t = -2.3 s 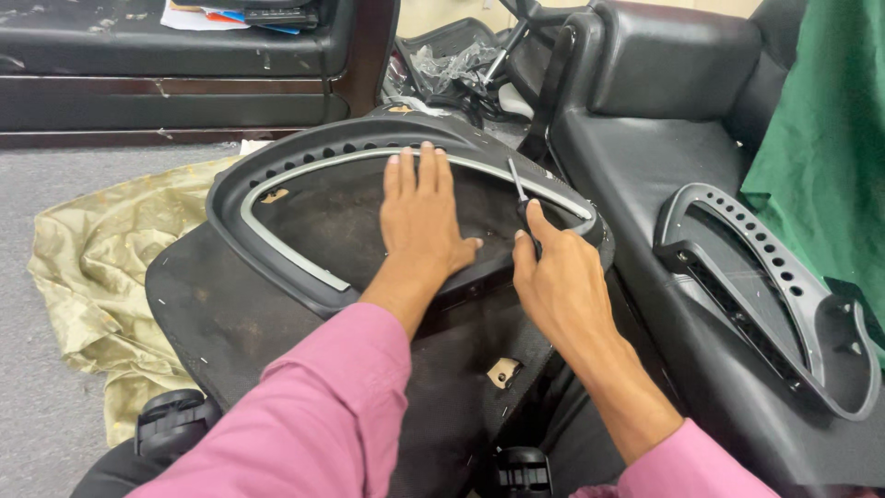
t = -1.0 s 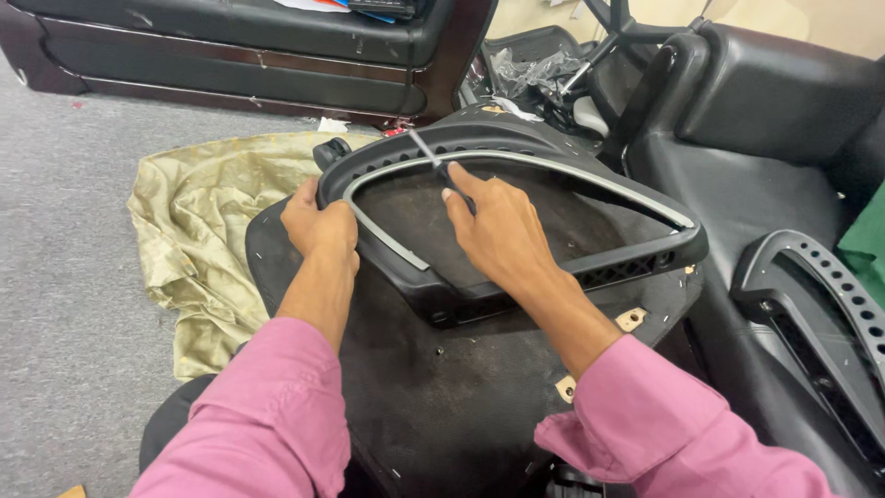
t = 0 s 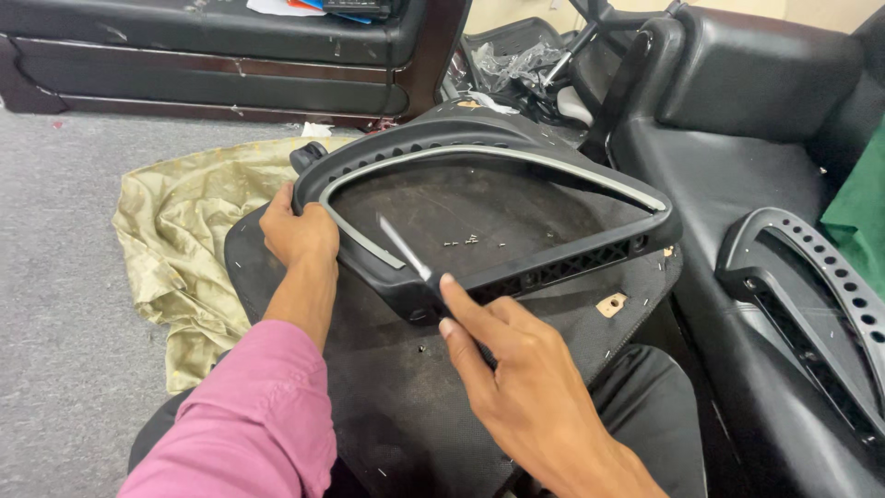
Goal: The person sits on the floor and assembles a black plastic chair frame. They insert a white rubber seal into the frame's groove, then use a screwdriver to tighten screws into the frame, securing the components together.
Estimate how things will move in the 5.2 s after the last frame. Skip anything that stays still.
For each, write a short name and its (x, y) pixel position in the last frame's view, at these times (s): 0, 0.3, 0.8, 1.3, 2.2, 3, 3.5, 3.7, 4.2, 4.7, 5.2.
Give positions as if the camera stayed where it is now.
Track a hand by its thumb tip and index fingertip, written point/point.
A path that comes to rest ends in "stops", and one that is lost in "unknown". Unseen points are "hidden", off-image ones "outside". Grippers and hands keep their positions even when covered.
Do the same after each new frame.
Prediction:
black plastic armrest frame: (412, 137) (413, 141) (426, 138) (416, 109) (510, 93) (622, 14) (603, 134) (596, 154) (569, 147) (537, 133) (526, 128)
black-handled screwdriver: (431, 281) (475, 258) (660, 247) (645, 262) (664, 262) (835, 176) (757, 228) (748, 246) (712, 232) (677, 199) (714, 182)
left hand: (309, 211)/(288, 184) (320, 211)/(292, 229) (347, 214)/(368, 235) (366, 165)/(369, 181) outside (754, 52)/(650, 170) (706, 129)/(641, 217) (701, 163)/(639, 224) (451, 117)/(441, 125) (320, 219)/(307, 190) (340, 207)/(308, 211)
right hand: (444, 331)/(440, 272) (486, 308)/(498, 288) (593, 265)/(617, 288) (583, 276)/(608, 302) (592, 264)/(615, 296) (787, 143)/(761, 164) (675, 210)/(711, 246) (664, 224)/(679, 246) (644, 233)/(657, 237) (632, 208)/(637, 222) (668, 190)/(665, 204)

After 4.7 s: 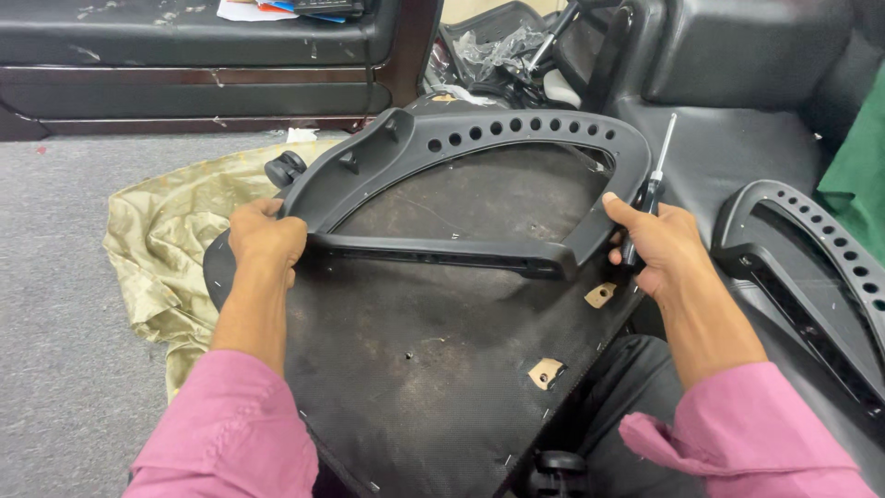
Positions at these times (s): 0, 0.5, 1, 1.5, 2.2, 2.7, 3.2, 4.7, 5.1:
black plastic armrest frame: (505, 127) (495, 123) (482, 121) (459, 118) (409, 122) (408, 126) (394, 109) (404, 113) (406, 114)
black-handled screwdriver: (653, 187) (687, 168) (591, 181) (546, 197) (508, 220) (507, 217) (517, 205) (489, 237) (490, 238)
small metal screw: (481, 237) (481, 237) (481, 237) (481, 237) (481, 237) (477, 230) (446, 220) (431, 259) (435, 260)
left hand: (289, 230)/(275, 201) (310, 217)/(277, 222) (332, 229)/(295, 230) (361, 228)/(334, 226) (378, 273)/(358, 256) (376, 274)/(356, 259) (393, 248)/(351, 210) (425, 268)/(419, 265) (429, 270)/(424, 272)
right hand: (608, 198)/(613, 213) (641, 179)/(639, 193) (627, 187)/(644, 175) (596, 157)/(636, 136) (532, 193)/(558, 161) (532, 201)/(558, 174) (586, 168)/(617, 178) (539, 193)/(568, 194) (543, 196)/(573, 194)

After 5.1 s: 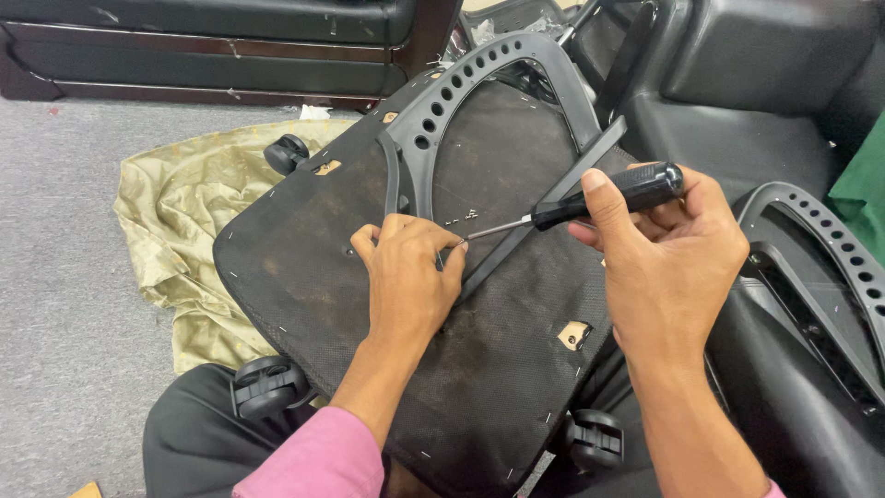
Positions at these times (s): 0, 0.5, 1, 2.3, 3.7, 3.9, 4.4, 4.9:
black-handled screwdriver: (542, 216) (507, 232) (502, 236) (486, 229) (501, 233) (505, 234) (543, 224) (548, 216)
left hand: (462, 249)/(457, 250) (477, 184)/(479, 172) (489, 174)/(497, 161) (457, 202)/(457, 194) (433, 273)/(444, 264) (442, 268)/(446, 265) (456, 256)/(464, 243) (456, 246)/(451, 229)
right hand: (602, 175)/(630, 175) (517, 153)/(550, 153) (498, 164)/(535, 161) (493, 184)/(519, 141) (511, 190)/(550, 141) (517, 190)/(556, 143) (565, 176)/(618, 130) (579, 171)/(638, 127)

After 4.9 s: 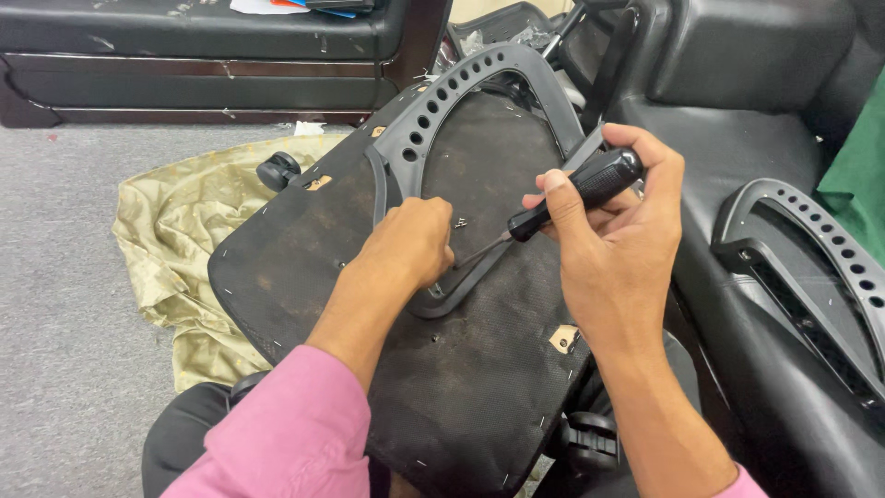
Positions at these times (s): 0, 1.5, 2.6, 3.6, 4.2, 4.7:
black plastic armrest frame: (437, 101) (433, 96) (423, 110) stops
black-handled screwdriver: (523, 225) (461, 248) stops
left hand: (441, 255)/(436, 239) (435, 274)/(442, 276) (432, 279)/(443, 276) stops
right hand: (550, 180)/(606, 135) (480, 185)/(497, 141) (476, 199)/(502, 147) (493, 191)/(504, 143) (486, 184)/(507, 151) (499, 190)/(497, 143)

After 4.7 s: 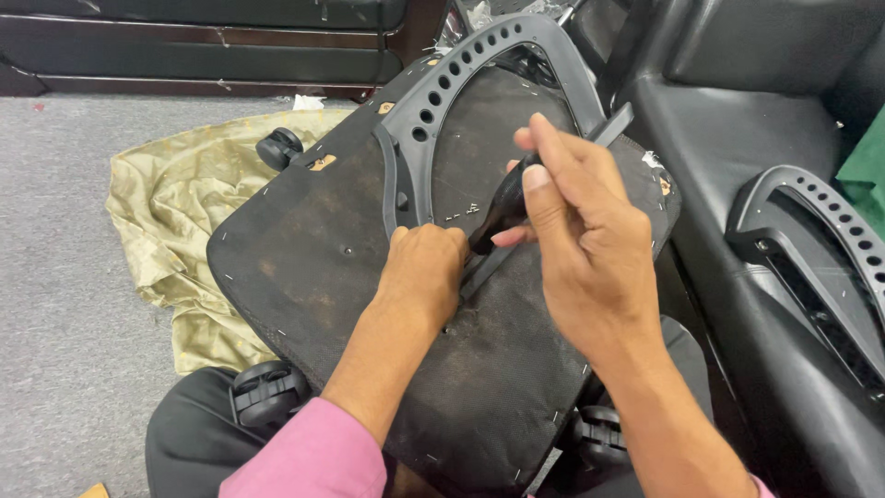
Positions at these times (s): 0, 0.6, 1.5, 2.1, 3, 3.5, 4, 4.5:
right hand: (528, 179)/(527, 126) (525, 180)/(534, 143) (528, 181)/(537, 139) (539, 176)/(545, 130) (553, 163)/(541, 135) (535, 170)/(538, 132) (547, 177)/(541, 135) (529, 172)/(532, 151)

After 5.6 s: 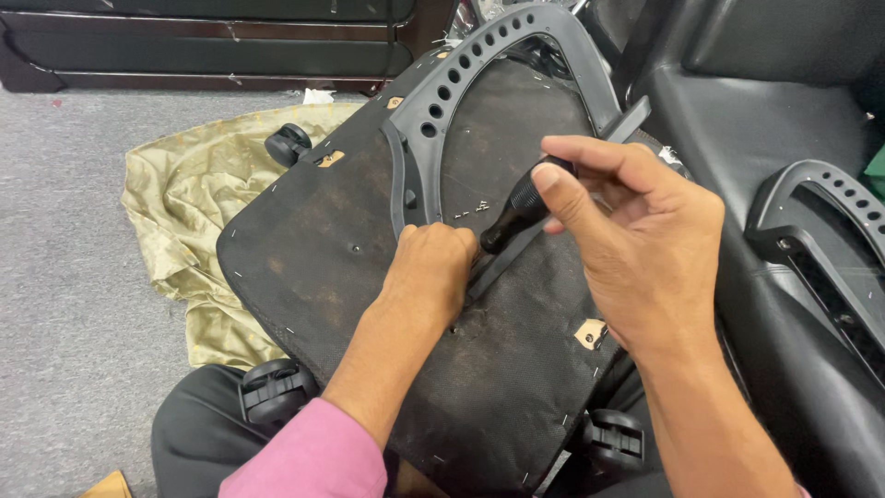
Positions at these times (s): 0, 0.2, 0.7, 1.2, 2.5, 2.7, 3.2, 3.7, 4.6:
black-handled screwdriver: (494, 241) (504, 239) (499, 241) (497, 244) (509, 246) stops
right hand: (550, 173)/(549, 140) (571, 167)/(564, 135) (555, 182)/(556, 142) (541, 184)/(556, 138) (570, 200)/(573, 159) (568, 192)/(577, 151) (578, 192)/(572, 151) (573, 203)/(573, 154) (557, 202)/(572, 172)

